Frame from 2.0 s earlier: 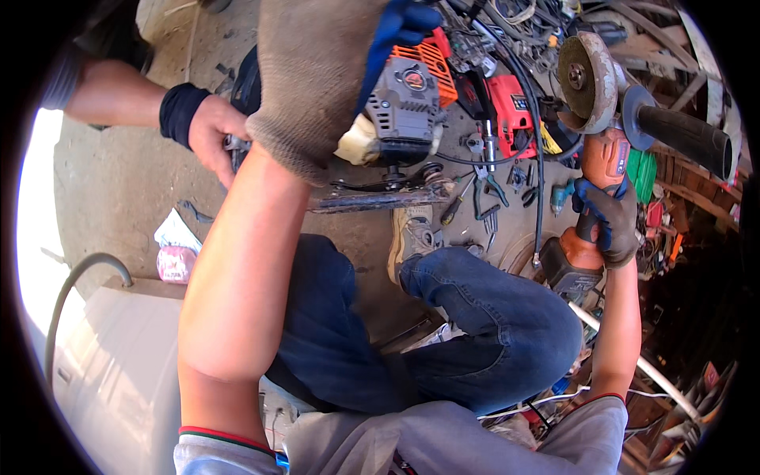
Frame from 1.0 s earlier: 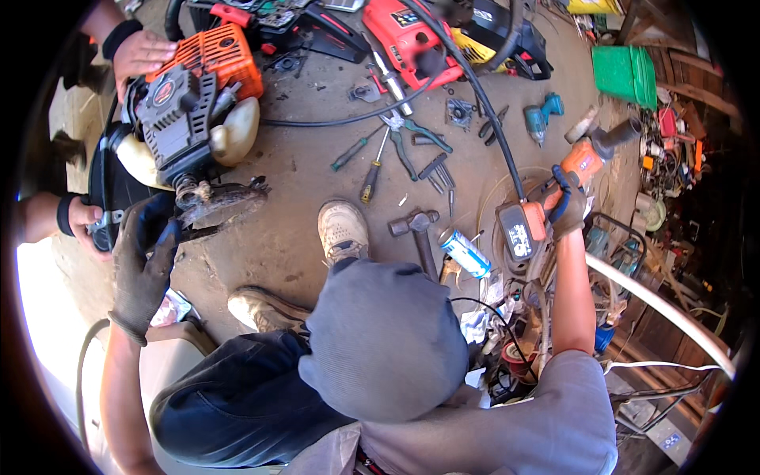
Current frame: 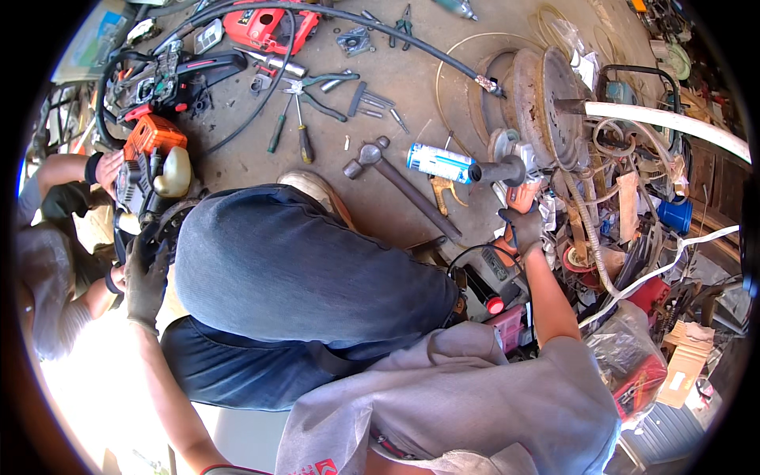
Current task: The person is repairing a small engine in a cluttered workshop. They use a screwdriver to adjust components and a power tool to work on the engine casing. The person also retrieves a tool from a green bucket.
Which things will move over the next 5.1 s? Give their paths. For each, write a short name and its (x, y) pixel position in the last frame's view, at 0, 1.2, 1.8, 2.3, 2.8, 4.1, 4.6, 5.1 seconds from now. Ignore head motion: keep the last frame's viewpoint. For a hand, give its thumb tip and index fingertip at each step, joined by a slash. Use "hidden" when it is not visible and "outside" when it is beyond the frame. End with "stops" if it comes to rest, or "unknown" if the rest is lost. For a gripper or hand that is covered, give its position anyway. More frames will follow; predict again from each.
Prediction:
orange cordless angle grinder: (518, 211) (511, 225) (507, 233) (507, 233) (507, 233) (507, 233) (507, 233) hidden
left hand: (160, 252)/(148, 229) (149, 256)/(137, 232) (154, 208)/(153, 186) (170, 186)/(170, 168) (164, 188)/(165, 170) unknown
right hand: (503, 212)/(511, 203) (504, 221)/(503, 223) (490, 282)/(492, 288) (446, 292)/(469, 302) (480, 309)/(492, 296) unknown

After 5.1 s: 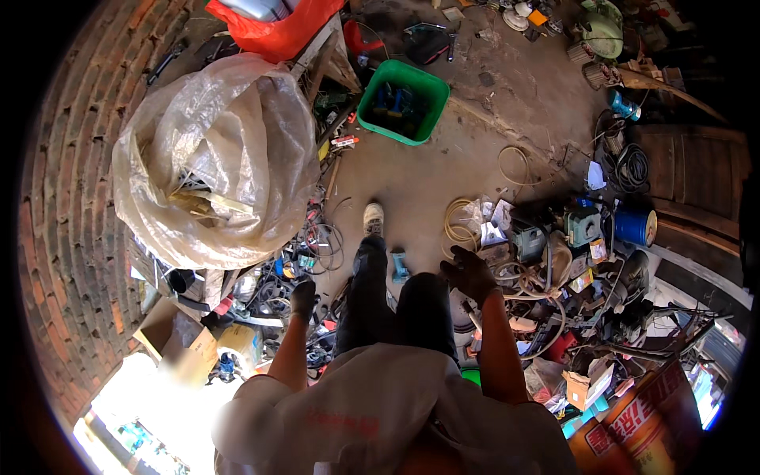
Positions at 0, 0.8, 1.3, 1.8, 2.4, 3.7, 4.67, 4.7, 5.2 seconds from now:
green plastic bucket of tools: (403, 102) (398, 106) (396, 110) (399, 107) (418, 100) (398, 105) (402, 107) stops
blue-handled paintbrushes: hidden (401, 74) (401, 74) (391, 89) (417, 52) (412, 55) stops
left hand: (316, 289)/(313, 291) (418, 133)/(402, 130) (394, 115)/(369, 101) (380, 110)/(374, 110) (405, 51)/(403, 39) (411, 128)/(403, 130) (354, 119)/(347, 118) stops
right hand: (444, 266)/(455, 249) (433, 86)/(429, 66) (426, 84)/(419, 72) (420, 84)/(413, 72) (431, 53)/(425, 53) (424, 81)/(419, 71) (414, 126)/(390, 126) (414, 128)/(391, 129) (408, 115)/(393, 116)

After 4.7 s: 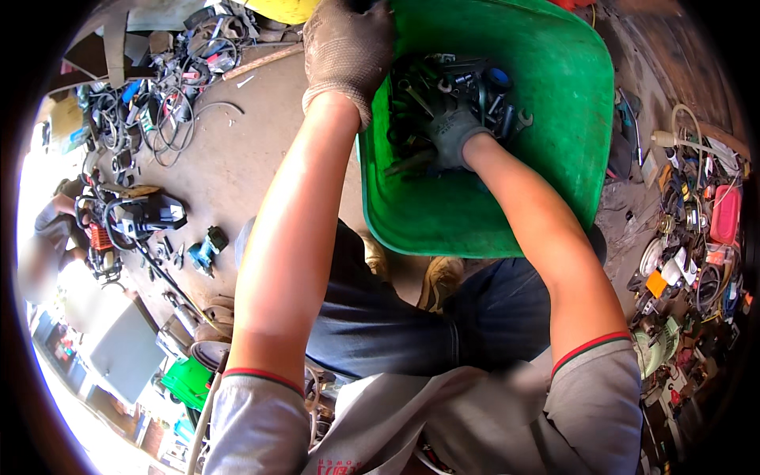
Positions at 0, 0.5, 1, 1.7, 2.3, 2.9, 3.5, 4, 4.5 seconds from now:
green plastic bucket of tools: (487, 131) (487, 138) (486, 141) (485, 134) (490, 130) (478, 121) (486, 114) stops
slim metal screwdriver: hidden hidden hidden hidden hidden hidden (446, 108) (295, 416) hidden
left hand: (377, 1)/outside outside outside outside outside outside (411, 136)/(422, 112) (247, 382)/(252, 384) (143, 390)/(147, 381)
right hand: (439, 165)/(416, 118) (463, 142)/(446, 111) (472, 73)/(478, 63) (401, 142)/(402, 115) (453, 105)/(453, 104) (432, 130)/(443, 123) (491, 202)/(480, 196) (337, 448)/(339, 420) (151, 377)/(167, 364)

